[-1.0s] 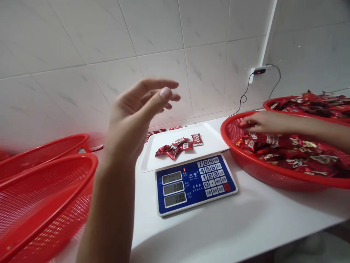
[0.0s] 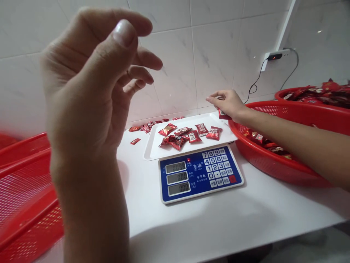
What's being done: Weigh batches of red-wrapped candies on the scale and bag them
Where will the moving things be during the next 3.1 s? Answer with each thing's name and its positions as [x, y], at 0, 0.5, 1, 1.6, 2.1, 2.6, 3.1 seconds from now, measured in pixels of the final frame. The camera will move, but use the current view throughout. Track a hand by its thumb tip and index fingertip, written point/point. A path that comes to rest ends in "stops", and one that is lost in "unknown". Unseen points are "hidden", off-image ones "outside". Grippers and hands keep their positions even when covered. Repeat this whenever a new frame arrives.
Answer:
handful of red-wrapped candies: [224, 114] [223, 116] [219, 118] [215, 119] [217, 119] [210, 118] [199, 118]
left hand: [141, 28]/[154, 29] [151, 39]/[160, 35] [154, 43]/[165, 39] [161, 47]/[172, 42] [169, 50]/[182, 49] [173, 54]/[185, 50] [172, 53]/[189, 50]
right hand: [206, 98]/[208, 100] [205, 101]/[207, 104] [201, 102]/[202, 107] [202, 100]/[200, 110] [198, 102]/[201, 117] [207, 115]/[203, 112] [201, 115]/[198, 110]

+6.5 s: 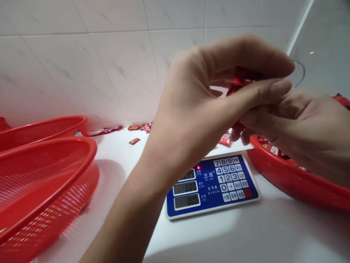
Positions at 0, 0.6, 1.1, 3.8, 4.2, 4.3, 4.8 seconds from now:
red and black wrapped candy: hidden [186, 144] hidden hidden [201, 108] [201, 108] [205, 112]
right hand: [234, 116]/[217, 100] [279, 141]/[274, 134] [286, 137]/[279, 131] [273, 159]/[266, 150] [274, 159]/[266, 148] [275, 158]/[266, 147] [277, 155]/[265, 148]

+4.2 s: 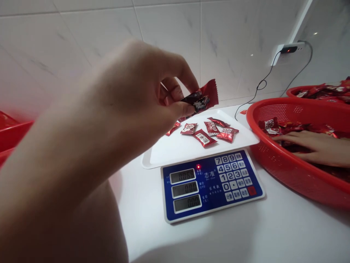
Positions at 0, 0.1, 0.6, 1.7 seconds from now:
red and black wrapped candy: [200, 100] [200, 101] [205, 105] [182, 123]
left hand: [193, 112]/[190, 94] [195, 109]/[193, 94] [198, 111]/[201, 104] [184, 120]/[180, 123]
right hand: [280, 152]/[269, 140] [280, 152]/[269, 140] [281, 148]/[269, 141] [262, 188]/[241, 167]

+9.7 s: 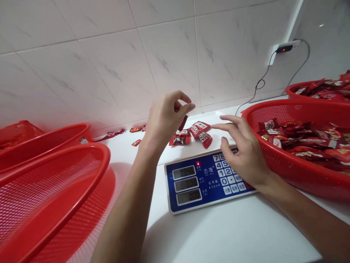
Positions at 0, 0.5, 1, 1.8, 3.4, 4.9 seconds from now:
bunch of red-wrapped candies: [190, 135] [190, 135] [190, 135] [190, 135] [190, 135] [212, 127]
left hand: [191, 105]/[192, 108] [190, 100]/[185, 93] [173, 85]/[179, 78] [193, 92]/[195, 88] [167, 57]/[177, 63] unknown
right hand: [225, 137]/[210, 128] [223, 139]/[209, 129] [223, 140]/[209, 130] [222, 140]/[209, 131] [283, 136]/[277, 137] [217, 136]/[211, 133]

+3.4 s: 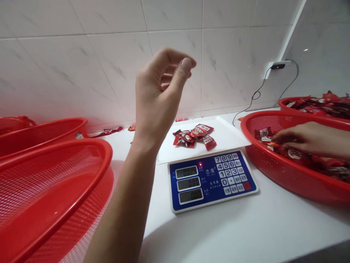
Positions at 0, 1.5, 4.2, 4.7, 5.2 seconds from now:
bunch of red-wrapped candies: [194, 137] [214, 130] hidden hidden hidden
handful of red and orange candies: hidden hidden [270, 148] [275, 95] [214, 117]
right hand: [278, 142]/[272, 143] [219, 139]/[213, 136] [280, 168]/[255, 155] [264, 101]/[269, 97] [204, 114]/[200, 114]

